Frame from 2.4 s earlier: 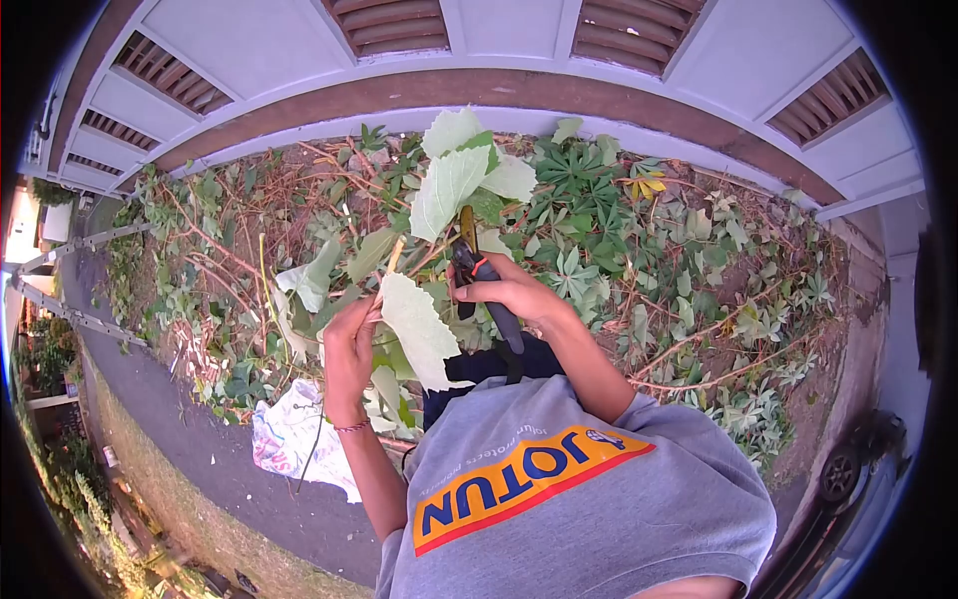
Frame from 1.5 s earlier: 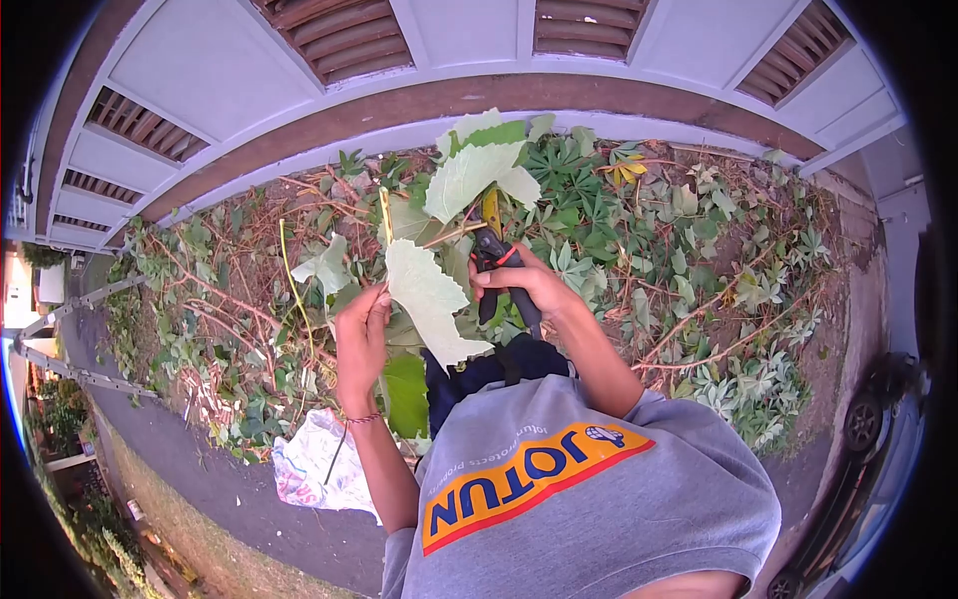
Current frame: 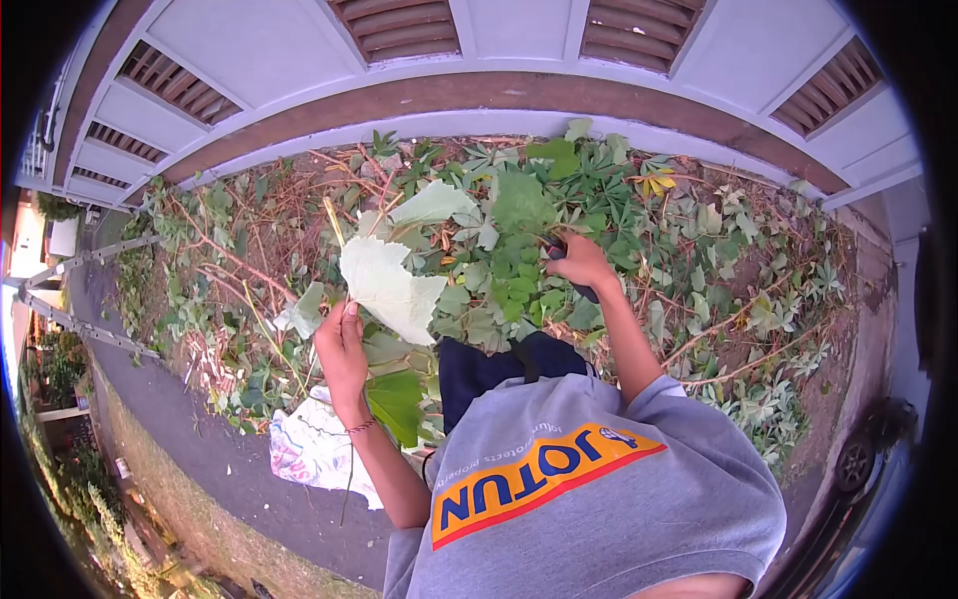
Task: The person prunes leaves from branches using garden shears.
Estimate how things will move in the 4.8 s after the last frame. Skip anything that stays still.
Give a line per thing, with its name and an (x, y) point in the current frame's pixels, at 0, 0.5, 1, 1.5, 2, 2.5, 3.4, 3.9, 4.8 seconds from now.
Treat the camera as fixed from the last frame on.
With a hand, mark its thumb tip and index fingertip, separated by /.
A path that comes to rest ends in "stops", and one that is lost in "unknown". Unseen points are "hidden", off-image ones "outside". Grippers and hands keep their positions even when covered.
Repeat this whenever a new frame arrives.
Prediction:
black pruning shears with yellow blade: (557, 252) (544, 265) (540, 310) (592, 246) (574, 289) (511, 334) (515, 283) (540, 244) (521, 251)
leafy vine stems: (362, 292) (376, 262) (393, 297) (388, 312) (393, 313) (408, 267) (459, 296) (463, 280) (421, 282)
left hand: (350, 305)/(361, 316) (364, 273)/(370, 277) (385, 305)/(395, 315) (379, 320)/(390, 336) (389, 324)/(399, 346) (402, 272)/(402, 271) (489, 280)/(481, 283) (517, 237)/(513, 241) (430, 241)/(441, 249)
right hand: (550, 264)/(563, 253) (549, 272)/(518, 260) (544, 304)/(519, 312) (560, 263)/(577, 233) (573, 277)/(563, 288) (527, 377)/(498, 351) (502, 306)/(520, 298) (519, 259)/(534, 276) (527, 274)/(516, 236)

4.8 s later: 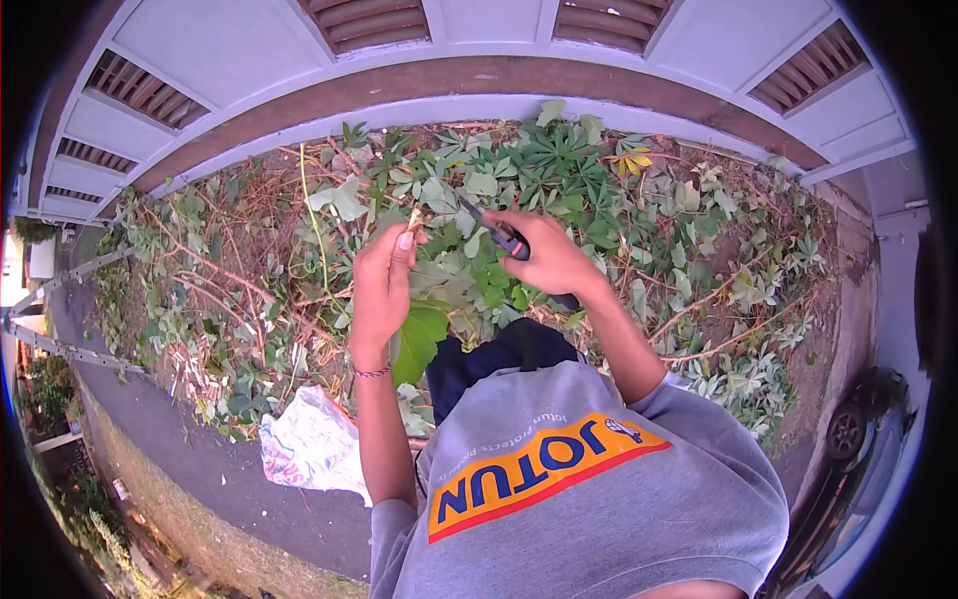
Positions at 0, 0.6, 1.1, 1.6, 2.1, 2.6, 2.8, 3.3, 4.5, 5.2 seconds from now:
black pruning shears with yellow blade: (503, 238) (478, 250) (481, 259) (521, 254) (535, 254) (539, 247) (532, 265) (505, 310) (464, 224) (505, 240)
leafy vine stems: (401, 277) (423, 295) (428, 298) (454, 313) (457, 320) (435, 301) (400, 266) (350, 214) (423, 222) (406, 189)
left hand: (408, 234)/(420, 241) (428, 242)/(435, 258) (442, 259)/(442, 245) (214, 551)/(191, 502) (455, 378)/(427, 322) (428, 345)/(421, 339) (389, 320)/(385, 317) (346, 268)/(338, 269) (417, 253)/(392, 267) (414, 199)/(398, 210)
right hand: (511, 261)/(497, 223) (483, 272)/(488, 251) (488, 280)/(493, 271) (511, 278)/(518, 271) (521, 275)/(527, 272) (524, 264)/(530, 256) (522, 271)/(523, 269) (508, 349)/(490, 326) (446, 250)/(467, 244) (500, 266)/(511, 252)

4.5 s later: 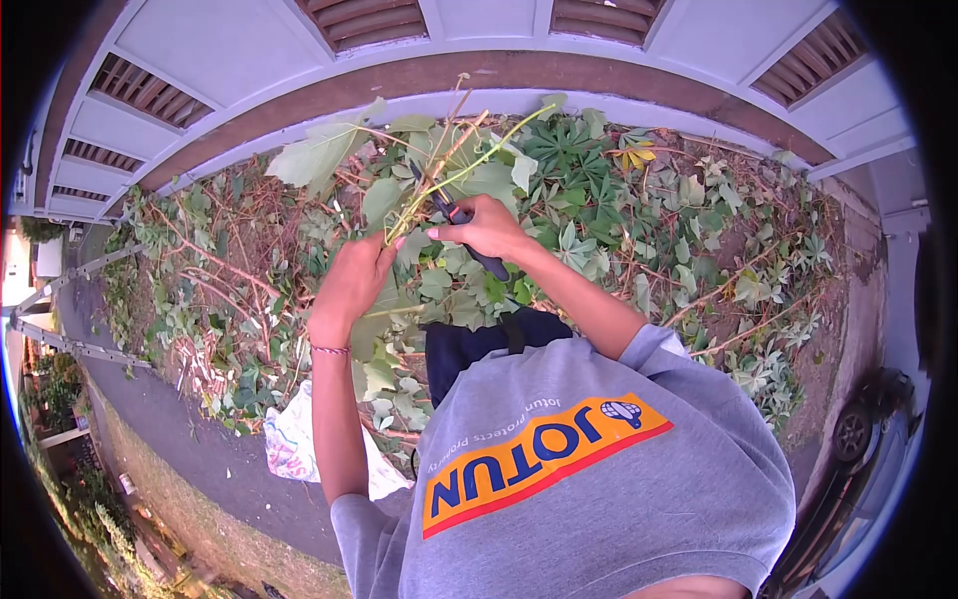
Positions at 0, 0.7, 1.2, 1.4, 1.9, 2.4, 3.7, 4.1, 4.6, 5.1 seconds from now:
black pruning shears with yellow blade: (451, 213) (493, 229) (460, 211) (464, 223) (471, 249) (503, 185) (485, 187) (464, 227) (458, 231) (468, 237)
leafy vine stems: (407, 210) (391, 179) (408, 210) (415, 219) (437, 235) (433, 217) (386, 242) (392, 246) (394, 261) (399, 260)
left hand: (401, 240)/(379, 255) (398, 187)/(384, 199) (426, 206)/(394, 235) (433, 216)/(404, 240) (455, 234)/(423, 252) (467, 192)/(442, 203) (398, 196)/(400, 211) (419, 207)/(407, 227) (420, 222)/(393, 253) (433, 238)/(420, 257)
right hand: (432, 238)/(455, 233) (487, 254)/(501, 241) (451, 245)/(468, 220) (450, 252)/(471, 228) (463, 270)/(484, 264) (496, 200)/(498, 212) (468, 211)/(476, 201) (459, 258)/(463, 230) (465, 256)/(471, 236) (472, 261)/(478, 243)

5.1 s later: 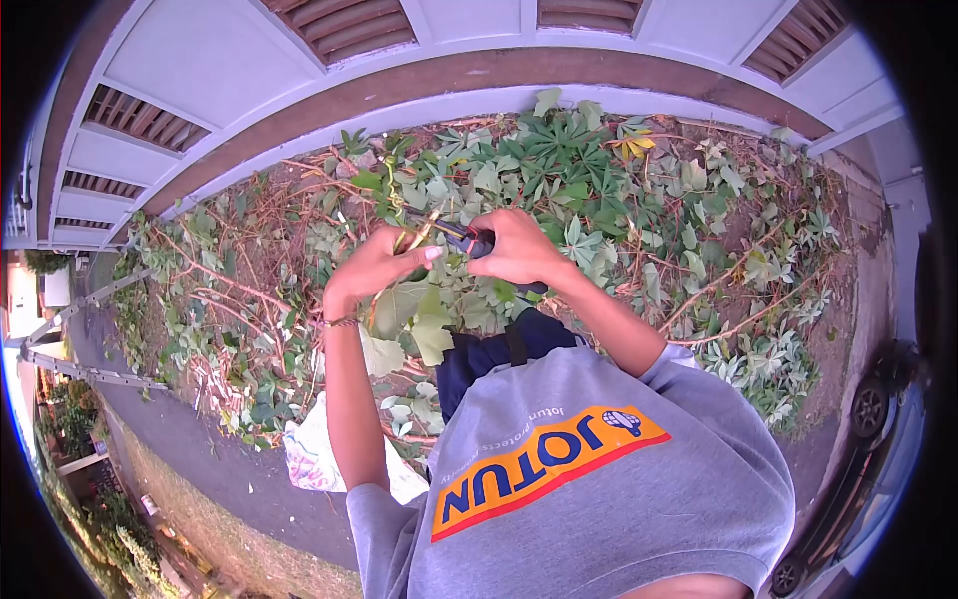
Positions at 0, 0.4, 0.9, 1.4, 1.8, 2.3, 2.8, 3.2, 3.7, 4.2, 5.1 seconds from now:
black pruning shears with yellow blade: (470, 241) (500, 203) (502, 173) (504, 212) (512, 170) (528, 170) (508, 210) (503, 152) (568, 94) (451, 183) (496, 111)
leafy vine stems: (404, 270) (395, 265) (394, 248) (424, 201) (451, 198) (436, 208) (424, 219) (424, 221) (371, 251) (371, 255) (355, 288)
left hand: (436, 245)/(424, 265) (398, 244)/(409, 267) (385, 217)/(399, 247) (424, 158)/(429, 189) (468, 157)/(459, 189) (464, 121)/(452, 132) (395, 119)/(423, 122) (365, 129)/(402, 121) (345, 172)/(370, 169) (298, 183)/(345, 186) (275, 218)/(292, 191)
right hand: (476, 265)/(481, 246) (499, 226)/(504, 210) (500, 205)/(493, 189) (501, 235)/(495, 223) (498, 195)/(503, 197) (518, 187)/(519, 194) (473, 234)/(487, 212) (472, 177)/(481, 158) (548, 119)/(535, 103) (439, 228)/(424, 201) (488, 135)/(492, 92)

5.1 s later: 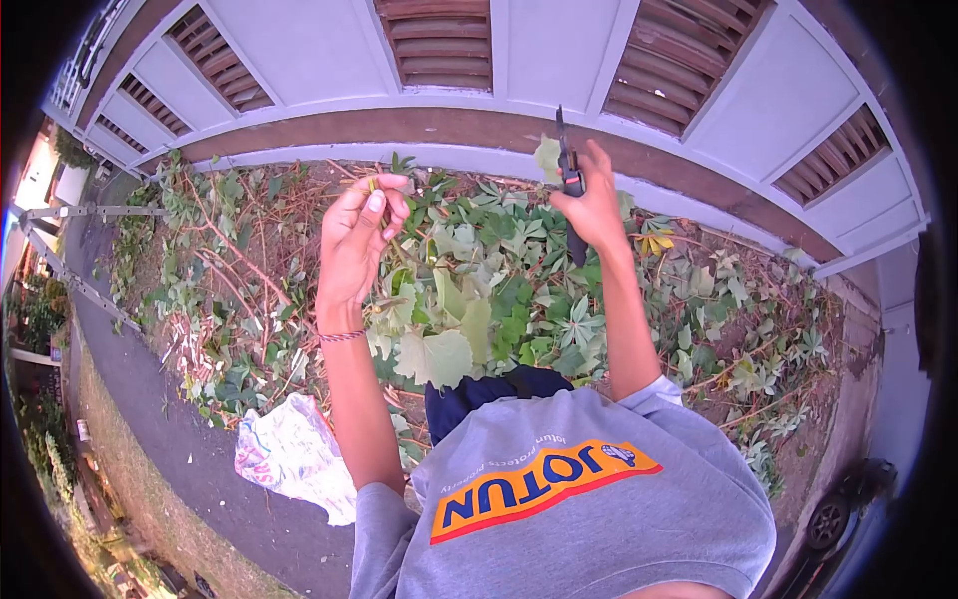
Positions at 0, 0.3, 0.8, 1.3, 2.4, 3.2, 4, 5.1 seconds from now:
black pruning shears with yellow blade: (570, 178) (480, 255) (536, 128) (520, 120) (698, 125) (612, 96) (666, 119) (534, 234)
leafy vine stems: (427, 285) (447, 286) (429, 234) (425, 245) (224, 273) (519, 234) (506, 206) (469, 235)
left hand: (378, 195)/(399, 180) (463, 174)/(474, 178) (343, 182)/(343, 164) (419, 232)/(391, 183) (188, 274)/(192, 258) (493, 199)/(506, 185) (471, 214)/(479, 212) (442, 254)/(450, 246)
right hand: (559, 196)/(571, 161) (465, 283)/(442, 242) (522, 183)/(492, 146) (513, 163)/(479, 144) (682, 141)/(664, 121) (596, 152)/(559, 129) (651, 155)/(618, 125) (519, 250)/(528, 254)

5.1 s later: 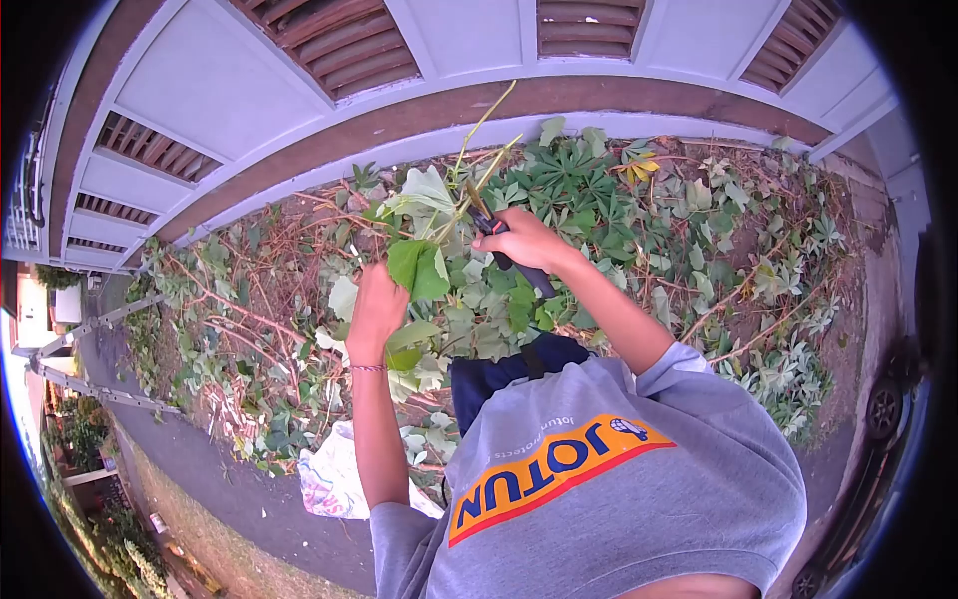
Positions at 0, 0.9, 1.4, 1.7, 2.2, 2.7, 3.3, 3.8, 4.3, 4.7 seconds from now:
black pruning shears with yellow blade: (488, 223) (497, 264) (506, 219) (520, 240) (503, 243) (503, 251) (515, 261) (546, 206) (526, 182) (564, 102)
leafy vine stems: (422, 247) (441, 256) (432, 239) (420, 234) (433, 252) (434, 263) (440, 266) (431, 252) (458, 274) (469, 241)
left hand: (400, 276)/(407, 265) (427, 274)/(423, 274) (435, 229)/(430, 230) (417, 229)/(413, 226) (443, 235)/(436, 240) (441, 248)/(442, 241) (437, 252)/(449, 233) (427, 237)/(436, 234) (453, 232)/(471, 252) (478, 304)/(471, 252)
right hand: (475, 246)/(489, 245) (483, 286)/(505, 288) (487, 236)/(504, 249) (511, 259)/(524, 251) (490, 264)/(506, 259) (487, 270)/(507, 279) (509, 283)/(520, 272) (503, 236)/(511, 212) (471, 214)/(482, 188) (490, 153)/(506, 115)

